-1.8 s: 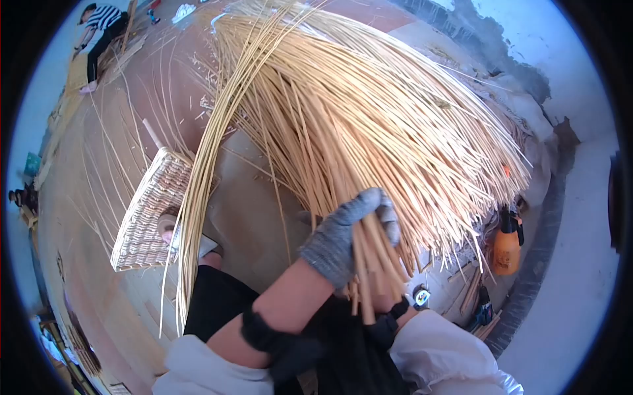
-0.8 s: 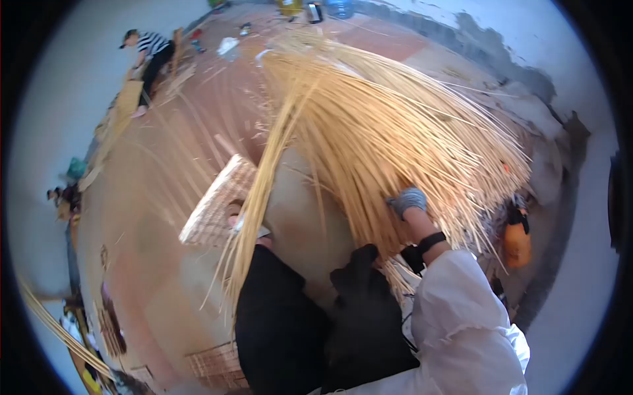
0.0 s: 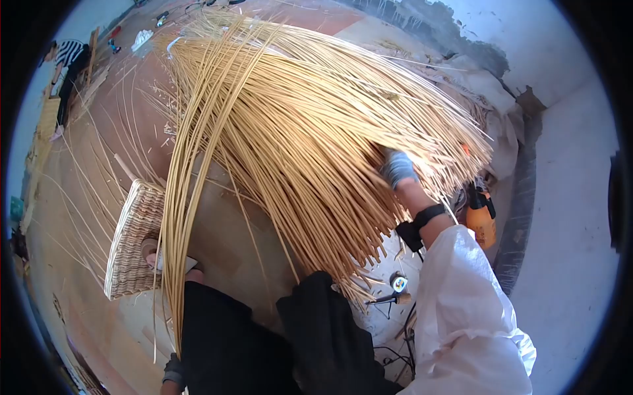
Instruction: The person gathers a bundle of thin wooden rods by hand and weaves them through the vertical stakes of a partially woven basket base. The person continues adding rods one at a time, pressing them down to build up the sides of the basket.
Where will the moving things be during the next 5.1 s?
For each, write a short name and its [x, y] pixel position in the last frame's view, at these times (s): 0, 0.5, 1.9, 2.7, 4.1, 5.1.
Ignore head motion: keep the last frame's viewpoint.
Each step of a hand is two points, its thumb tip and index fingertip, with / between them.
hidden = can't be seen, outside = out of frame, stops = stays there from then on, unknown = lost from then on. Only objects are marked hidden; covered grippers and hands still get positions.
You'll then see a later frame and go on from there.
long bundle of thin rods: [186, 166] [173, 210] stops
small bunch of thin rods: hidden hidden [291, 198] [294, 196] [295, 198] [263, 189]
left hand: [186, 358]/[176, 357] [194, 301]/[189, 279] [325, 243]/[317, 247] [325, 244]/[318, 240] [325, 240]/[322, 234] [282, 218]/[281, 226]
right hand: [379, 165]/[381, 148] [385, 177]/[386, 168] [342, 237]/[340, 235] [337, 237]/[337, 234] [342, 235]/[338, 230] [354, 224]/[357, 214]

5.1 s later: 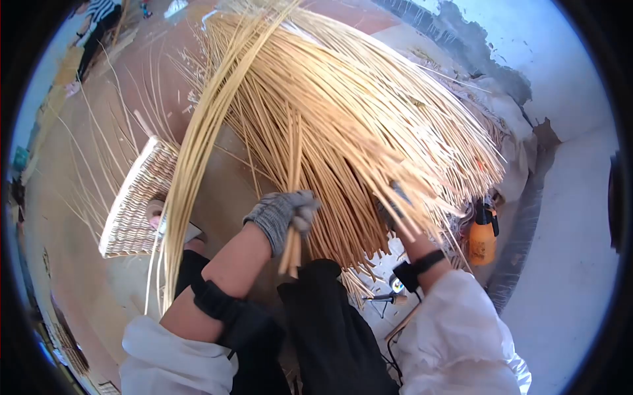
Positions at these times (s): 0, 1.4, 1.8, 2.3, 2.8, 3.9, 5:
long bundle of thin rods: [201, 136] [208, 121] [187, 168] stops
small bunch of thin rods: [295, 163] [198, 140] hidden hidden hidden hidden hidden
small bunch of thin rods: hidden hidden hidden hidden [303, 170] [299, 172] [313, 160]
left hand: [308, 194]/[306, 203] [157, 317]/[154, 318] [168, 280]/[161, 264] [353, 194]/[348, 183] [330, 214]/[322, 208] [329, 215]/[324, 208] [333, 184]/[326, 188]
right hand: [370, 216]/[373, 207] [437, 168]/[435, 160] [409, 176]/[415, 173] [348, 195]/[346, 195] [321, 227]/[322, 222] [332, 234]/[329, 224] [330, 234]/[323, 233]

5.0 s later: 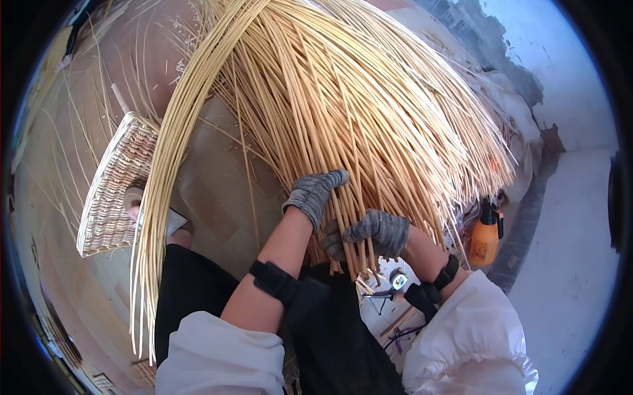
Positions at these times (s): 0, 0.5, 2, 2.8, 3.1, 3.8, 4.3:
long bundle of thin rods: [170, 146] [170, 146] [170, 146] [170, 146] [170, 146] [193, 92] [168, 153]
small bunch of thin rods: [321, 143] [309, 147] [178, 147] hidden [182, 111] [176, 127] hidden
left hand: [346, 175]/[334, 177] [332, 179]/[329, 184] [152, 317]/[170, 343] [77, 318]/[84, 324] [140, 321]/[134, 311] [143, 332]/[135, 321] [145, 318]/[143, 299]
right hand: [343, 238]/[332, 234] [348, 217]/[346, 214] [388, 185]/[388, 177] [452, 164]/[449, 157] [433, 134]/[429, 124] [433, 140]/[435, 138] [440, 161]/[437, 157]

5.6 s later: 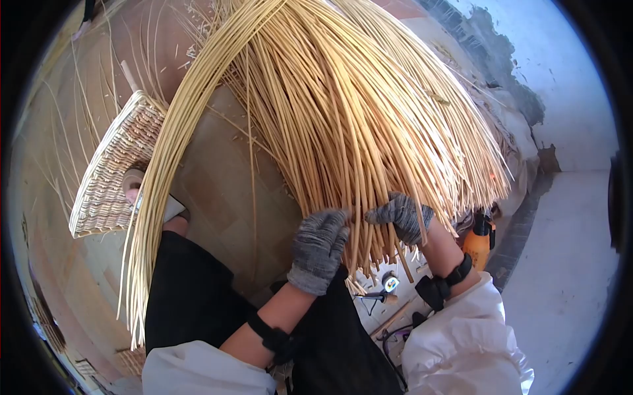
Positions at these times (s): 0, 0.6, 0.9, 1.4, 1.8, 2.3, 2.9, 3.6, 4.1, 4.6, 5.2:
small bunch of thin rods: hidden [349, 155] [348, 156] [341, 161] [336, 159] [333, 160] [338, 158] [352, 159] [351, 164] [350, 163] [338, 166]
left hand: [350, 229]/[339, 206] [359, 230]/[354, 224] [378, 236]/[372, 224] [367, 230]/[358, 229] [363, 235]/[345, 232] [358, 235]/[349, 233] [361, 242]/[350, 234] [368, 222]/[371, 219] [357, 217]/[367, 214] [367, 219]/[366, 220] [359, 222]/[357, 223]
right hand: [367, 217]/[360, 201] [366, 219]/[363, 205] [360, 217]/[357, 205] [380, 220]/[374, 208] [374, 225]/[365, 210] [363, 230]/[358, 211] [365, 225]/[363, 208] [361, 251]/[371, 219] [364, 231]/[373, 214] [374, 224]/[375, 221] [383, 236]/[388, 234]

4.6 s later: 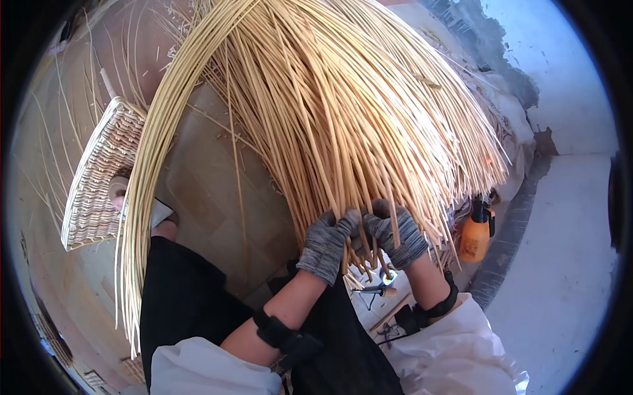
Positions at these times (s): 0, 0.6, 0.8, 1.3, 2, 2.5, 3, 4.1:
small bunch of thin rods: [334, 153] [321, 157] [323, 161] [305, 148] [277, 66] [40, 128] hidden hidden
left hand: [356, 213]/[355, 214] [347, 216]/[345, 217] [356, 213]/[351, 210] [325, 200]/[336, 213] [261, 160]/[259, 181] unknown
right hand: [364, 218]/[365, 214] [374, 229]/[380, 227] [364, 240]/[370, 238] [350, 220]/[355, 204] [356, 190]/[397, 145] [363, 175]/[401, 143] [408, 143]/[409, 144] [434, 174]/[421, 180]

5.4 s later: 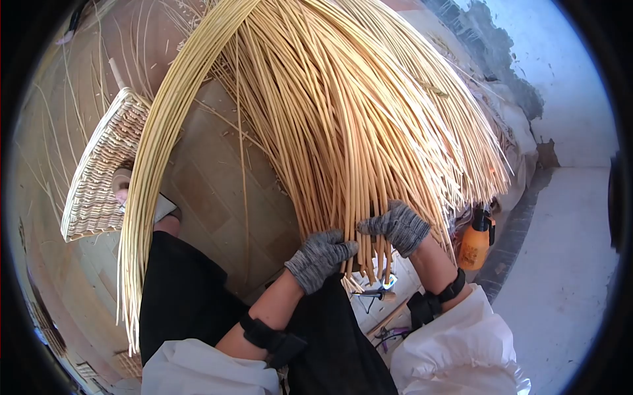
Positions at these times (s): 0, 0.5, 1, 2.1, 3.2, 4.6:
long bundle of thin rods: [161, 136] [161, 136] [161, 136] [161, 136] [161, 136] [154, 74]
small bunch of thin rods: [351, 163] [354, 161] [343, 162] [360, 146] hidden hidden
left hand: [354, 248]/[353, 244] [356, 238]/[350, 236] [367, 240]/[363, 229] [380, 243]/[377, 243] unknown
right hand: [359, 228]/[362, 212] [359, 228]/[362, 215] [358, 227]/[359, 210] [352, 195]/[377, 165] [366, 134]/[383, 112] [181, 93]/[174, 105]

